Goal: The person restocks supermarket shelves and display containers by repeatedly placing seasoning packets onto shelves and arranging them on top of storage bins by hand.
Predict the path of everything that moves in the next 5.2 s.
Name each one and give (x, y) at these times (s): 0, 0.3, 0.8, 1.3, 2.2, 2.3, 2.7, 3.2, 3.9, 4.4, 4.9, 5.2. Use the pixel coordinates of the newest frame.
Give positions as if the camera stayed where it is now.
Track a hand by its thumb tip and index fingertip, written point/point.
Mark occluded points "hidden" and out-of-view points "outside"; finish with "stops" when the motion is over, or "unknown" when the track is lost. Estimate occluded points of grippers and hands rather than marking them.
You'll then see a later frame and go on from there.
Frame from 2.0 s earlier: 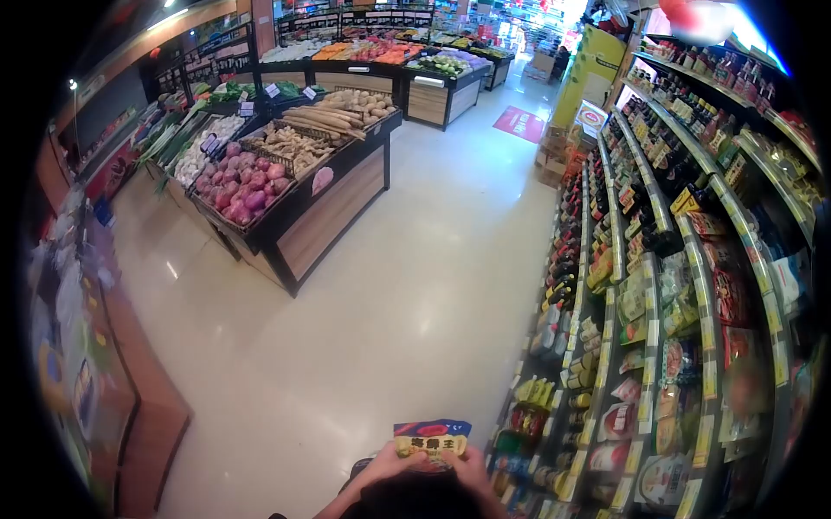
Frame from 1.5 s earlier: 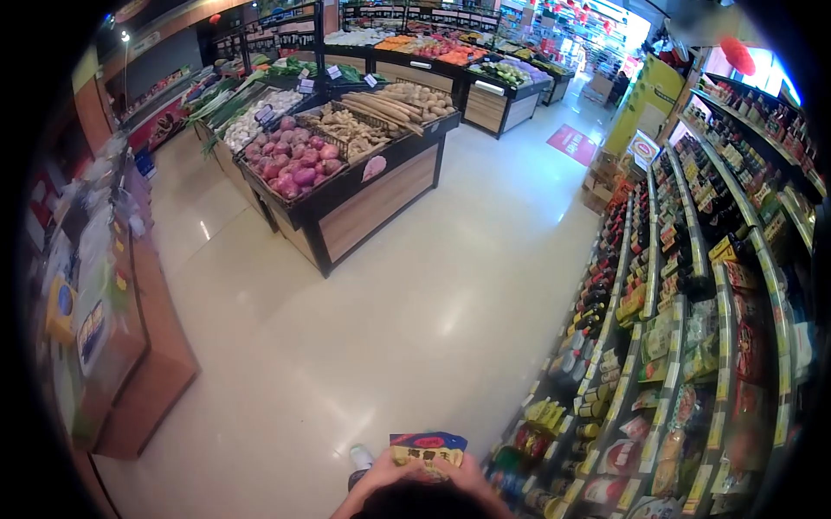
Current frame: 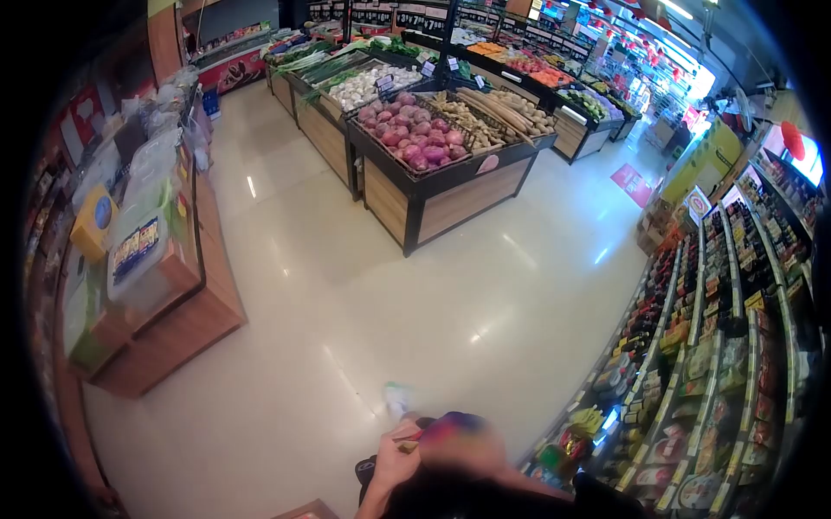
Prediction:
blue and yellow seasoning packet: (448, 439) (414, 404) (385, 379) (330, 341) (242, 323) (228, 320) (173, 319) (155, 311) (155, 263) (155, 254) (145, 248) (140, 236)
left hand: (435, 440)/(427, 435) (395, 430)/(393, 419) (368, 407)/(370, 399) (306, 351)/(310, 347) (219, 334)/(222, 331) (204, 329)/(207, 327) (156, 329)/(157, 326) (138, 322)/(141, 317) (144, 264)/(147, 263) (146, 250)/(149, 249) (136, 242)/(141, 243) (124, 232)/(120, 231)
right hand: (443, 444)/(442, 433) (419, 399)/(415, 396) (385, 394)/(384, 388) (339, 349)/(339, 343) (249, 323)/(246, 321) (236, 321)/(236, 317) (171, 323)/(173, 319) (147, 315)/(151, 307) (147, 261)/(154, 254) (155, 238)/(156, 238) (142, 230)/(143, 232) (142, 229)/(148, 229)

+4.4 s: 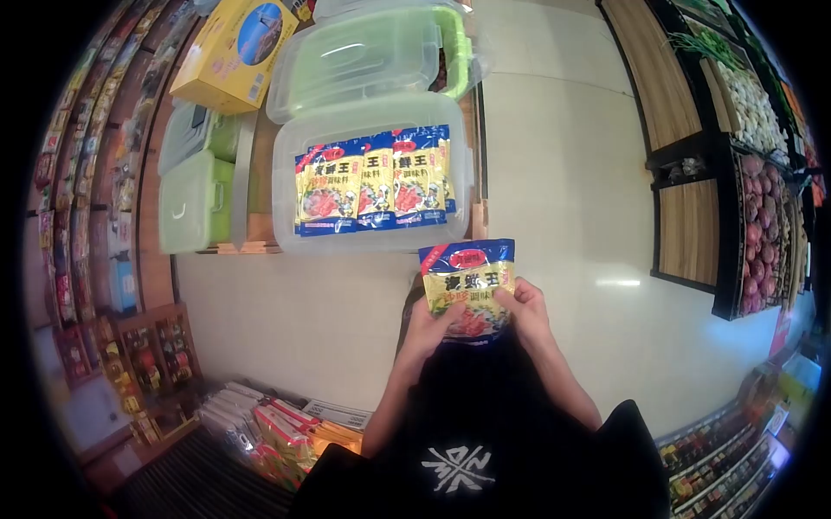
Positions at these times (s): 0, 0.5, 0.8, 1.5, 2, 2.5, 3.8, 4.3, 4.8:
blue and yellow seasoning packet: (469, 291) (430, 241) (400, 175) (413, 179) (415, 179) (415, 179) hidden hidden hidden
left hand: (461, 306)/(460, 288) (414, 239)/(420, 231) (363, 188)/(340, 163) (408, 190)/(420, 185) (431, 284)/(443, 277) (458, 404)/(461, 386) outside outside outside
right hand: (497, 292)/(498, 291) (446, 230)/(440, 221) (417, 171)/(428, 167) (465, 279)/(481, 276) (454, 391)/(440, 386) (478, 433)/(485, 430) outside/(519, 518) outside outside

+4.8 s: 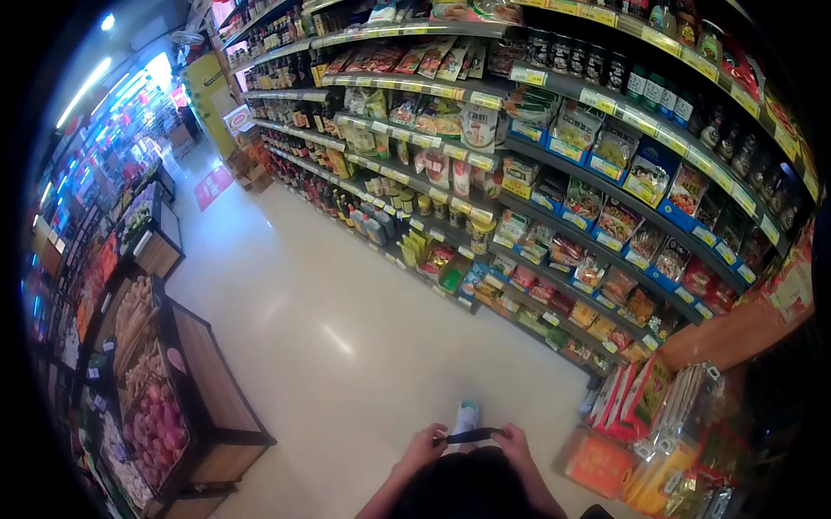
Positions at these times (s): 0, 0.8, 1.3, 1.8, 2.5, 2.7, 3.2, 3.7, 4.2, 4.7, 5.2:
blue and yellow seasoning packet: hidden (504, 58) (504, 58) (514, 70) (486, 57) (475, 56) (442, 156) (375, 217) (373, 236) (374, 281) (352, 371)
left hand: (446, 441)/(444, 429) (436, 344)/(436, 339) (424, 181)/(424, 176) (473, 64)/(476, 60) (466, 66)/(468, 59) (452, 59)/(455, 56) (404, 165)/(412, 157) (359, 214)/(367, 219) (365, 241)/(364, 250) (374, 286)/(375, 291) (371, 375)/(375, 376)
right hand: (494, 435)/(499, 437) (494, 337)/(500, 345) (449, 118)/(453, 111) (509, 60)/(538, 59) (485, 53)/(494, 52) (477, 46)/(485, 44) (437, 156)/(452, 154) (381, 229)/(383, 228) (373, 227)/(368, 229) (386, 268)/(380, 276) (366, 362)/(361, 367)

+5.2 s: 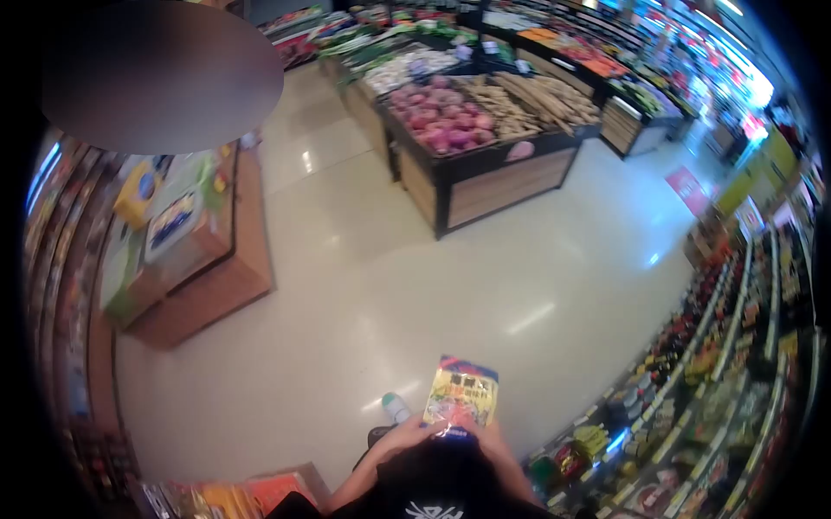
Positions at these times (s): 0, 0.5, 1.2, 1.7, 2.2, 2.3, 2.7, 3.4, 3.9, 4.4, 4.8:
blue and yellow seasoning packet: (461, 398) (330, 392) (264, 302) (235, 250) (210, 237) (195, 230) (169, 234) (174, 225) (170, 201) (163, 198) (164, 210)
left hand: (446, 423)/(446, 421) (335, 408)/(345, 403) (263, 323)/(261, 312) (232, 264)/(235, 257) (215, 255)/(214, 248) (197, 241)/(199, 241) (174, 248)/(172, 245) (174, 233)/(178, 234) (164, 215)/(166, 215) (157, 196)/(157, 196) (158, 208)/(164, 208)
right hand: (464, 419)/(462, 409) (339, 401)/(341, 393) (282, 316)/(284, 307) (252, 258)/(255, 259) (217, 240)/(218, 240) (203, 237)/(204, 236) (174, 239)/(175, 237) (178, 230)/(181, 232) (171, 207)/(176, 207) (174, 212)/(178, 202) (171, 214)/(175, 204)

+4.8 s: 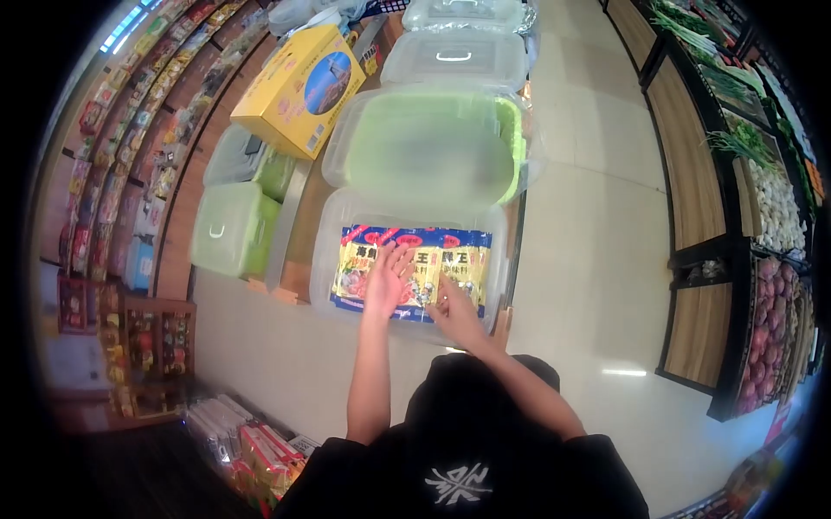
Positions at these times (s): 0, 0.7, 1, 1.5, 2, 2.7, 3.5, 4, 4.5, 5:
blue and yellow seasoning packet: (403, 274) (402, 278) (405, 285) (391, 342) hidden hidden hidden hidden hidden hidden
left hand: (381, 250)/(395, 242) (352, 260)/(403, 251) (361, 256)/(410, 249) (439, 368)/(445, 371) (422, 466)/(432, 482) outside outside outside/(559, 515) outside outside
right hand: (430, 310)/(443, 274) (450, 337)/(464, 314) (479, 393)/(493, 386) (416, 462)/(428, 461) outside outside outside outside outside outside

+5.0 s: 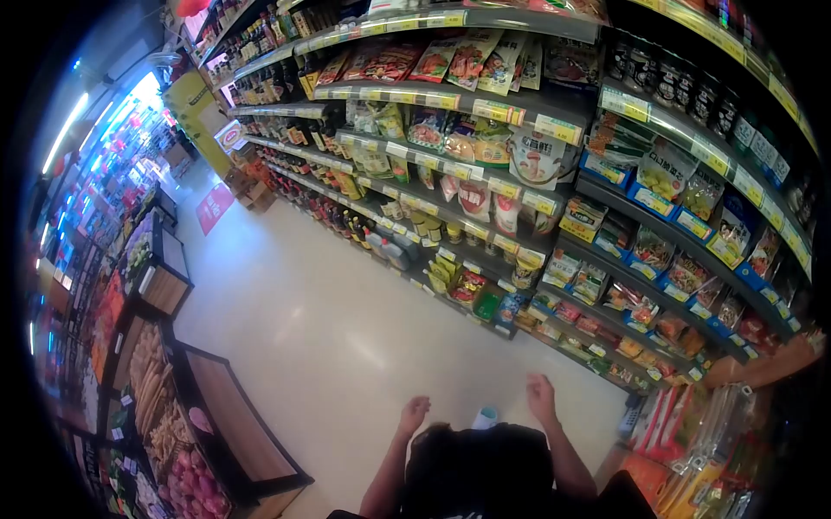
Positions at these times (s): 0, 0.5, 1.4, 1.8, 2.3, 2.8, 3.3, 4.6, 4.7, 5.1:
blue and yellow seasoning packet: (571, 62) (571, 62) (560, 65) (544, 75) (447, 236) (456, 273) (467, 295) (504, 407) (500, 410) (572, 466)
left hand: (426, 401)/(427, 399) (491, 146)/(493, 139) (541, 58)/(545, 54) (522, 58)/(531, 51) (432, 241)/(441, 252) (440, 279)/(451, 293) (448, 289)/(451, 287) (468, 410)/(491, 397) (463, 416)/(483, 400) (555, 492)/(547, 482)
right hand: (531, 386)/(529, 376) (551, 158)/(550, 120) (556, 63)/(582, 62) (538, 50)/(558, 49) (451, 242)/(459, 241) (455, 239)/(463, 255) (489, 301)/(489, 303) (515, 406)/(508, 405) (528, 416)/(516, 410) (603, 457)/(574, 441)

